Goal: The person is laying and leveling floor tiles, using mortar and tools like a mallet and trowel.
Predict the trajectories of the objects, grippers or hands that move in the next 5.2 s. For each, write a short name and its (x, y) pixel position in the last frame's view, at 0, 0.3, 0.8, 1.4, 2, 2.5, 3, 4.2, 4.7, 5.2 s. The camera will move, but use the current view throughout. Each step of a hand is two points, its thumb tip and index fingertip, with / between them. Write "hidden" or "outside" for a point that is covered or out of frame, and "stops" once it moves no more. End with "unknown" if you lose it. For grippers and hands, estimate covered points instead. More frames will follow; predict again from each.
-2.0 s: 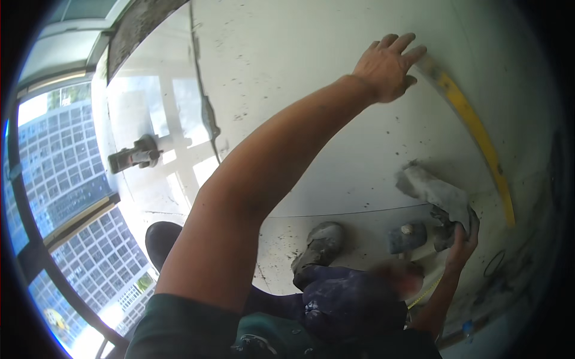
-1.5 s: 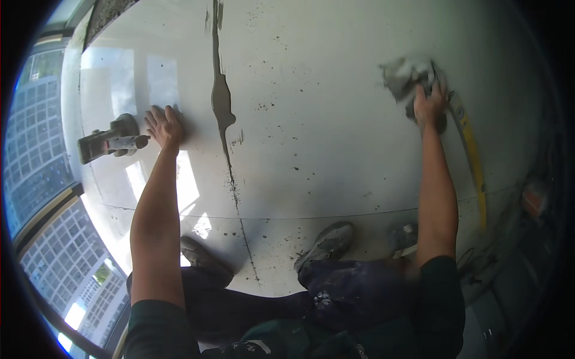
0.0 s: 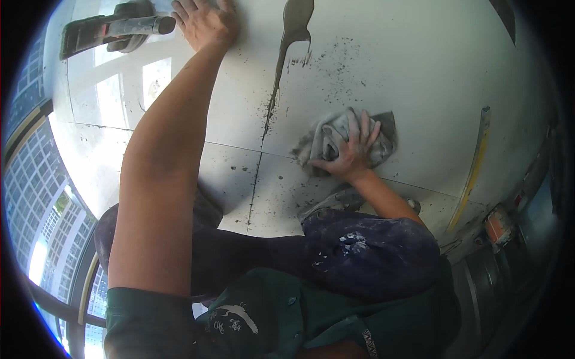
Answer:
dirty gray rag: (346, 142) (352, 67) (294, 102) outside hidden outside (301, 16) outside outside hidden
left hand: outside outside outside (218, 12)/(188, 5) (221, 16)/(190, 11) (218, 10)/(193, 4) (214, 9)/outside (214, 20)/(190, 12) stops
right hand: (311, 165)/(326, 127) (335, 85)/(353, 56) (266, 136)/(263, 130) outside unknown

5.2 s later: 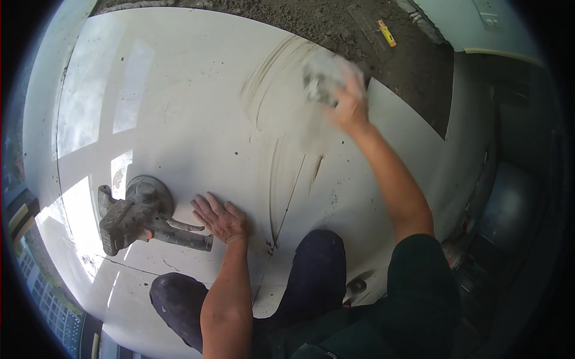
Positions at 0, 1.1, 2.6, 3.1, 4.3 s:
dirty gray rag: (329, 79) (271, 253) (85, 240) (82, 232) (85, 71)
left hand: (226, 203)/(205, 193) (217, 208)/(197, 194) (94, 266)/(88, 266) (98, 268)/(91, 267) (105, 269)/(96, 268)
right hand: (321, 97)/(321, 82) (266, 269)/(257, 262) (91, 242)/(80, 240) (96, 243)/(88, 244) (89, 81)/(86, 76)

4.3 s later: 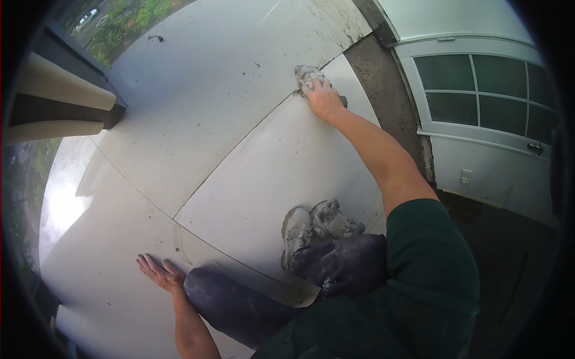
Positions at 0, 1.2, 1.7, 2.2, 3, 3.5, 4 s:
dirty gray rag: (311, 83) (389, 112) (391, 161) (351, 135) (264, 118) (334, 67) (243, 114)
left hand: (163, 259)/(143, 254) (242, 201)/(224, 180) (224, 208)/(211, 189) (253, 194)/(240, 170) (233, 188)/(209, 169) (232, 190)/(205, 173) (235, 190)/(214, 172)
right hand: (313, 97)/(303, 84) (399, 107)/(396, 101) (388, 168)/(394, 159) (365, 135)/(360, 120) (260, 145)/(256, 124) (328, 59)/(335, 49) (242, 139)/(235, 125)

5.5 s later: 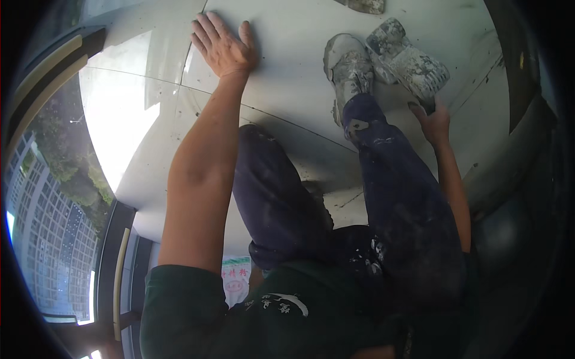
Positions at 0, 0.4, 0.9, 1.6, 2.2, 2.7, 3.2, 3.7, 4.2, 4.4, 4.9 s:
dirty gray rag: (363, 5) (363, 5) (363, 5) (363, 5) (363, 5) (363, 5) (363, 5) outside outside (482, 27) (443, 96)
right hand: (412, 107)/(424, 98) (422, 120)/(437, 112) (389, 214)/(395, 209) (369, 171)/(389, 165) (391, 184)/(384, 189) (406, 156)/(424, 153) (419, 87)/(445, 68) outside outside (473, 20)/(480, 15) (439, 98)/(451, 87)

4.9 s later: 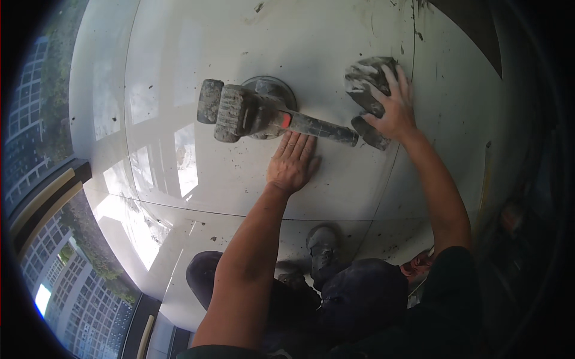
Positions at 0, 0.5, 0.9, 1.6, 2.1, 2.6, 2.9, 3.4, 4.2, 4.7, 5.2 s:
dirty gray rag: (371, 97) (401, 128) (403, 90) (267, 49) (396, 64) (415, 201) (443, 83) (405, 99) (338, 119) outside (408, 43)
suction cup tile vibrator: (256, 111) (256, 111) (269, 105) (147, 206) (209, 144) (214, 94) (223, 97) stops
left hand: (318, 159)/(312, 135) (318, 157)/(308, 130) (325, 101)/(313, 108) (179, 257)/(180, 249) (227, 199)/(227, 198) (240, 142)/(236, 140) (324, 161)/(317, 129) (308, 134)/(295, 103) (306, 141)/(291, 107) (297, 155)/(285, 120) (300, 156)/(261, 147)
right hand: (375, 102)/(376, 79) (393, 134)/(404, 113) (390, 80)/(394, 68) (258, 55)/(254, 45) (378, 68)/(372, 51) (422, 188)/(433, 189) (458, 73)/(462, 66) (399, 105)/(398, 86) (348, 142)/(328, 137) outside (410, 65)/(402, 61)

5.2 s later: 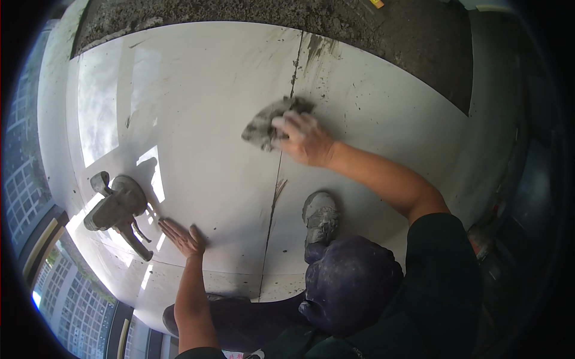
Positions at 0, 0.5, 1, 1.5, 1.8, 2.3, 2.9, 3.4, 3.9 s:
dirty gray rag: (274, 123) (404, 39) (351, 95) (440, 112) (444, 131) (445, 127) stops
rubber mallet with wooden handle: (371, 281) (371, 281) (371, 281) (371, 281) (371, 281) (371, 281) (367, 277) (375, 275) (388, 111)
left hand: (192, 224)/(163, 218) (196, 220)/(168, 212) (284, 159)/(266, 130) (294, 86)/(283, 47) (281, 58)/(287, 26) (259, 39)/(268, 12) (302, 66)/(316, 24) (296, 78)/(297, 29) (294, 78)/(300, 30)
right hand: (285, 142)/(276, 138) (387, 38)/(390, 23) (343, 110)/(339, 95) (433, 117)/(442, 109) (453, 136)/(456, 133) (385, 268)/(388, 269) (350, 285)/(357, 277) (357, 285)/(365, 281) (368, 139)/(362, 144)

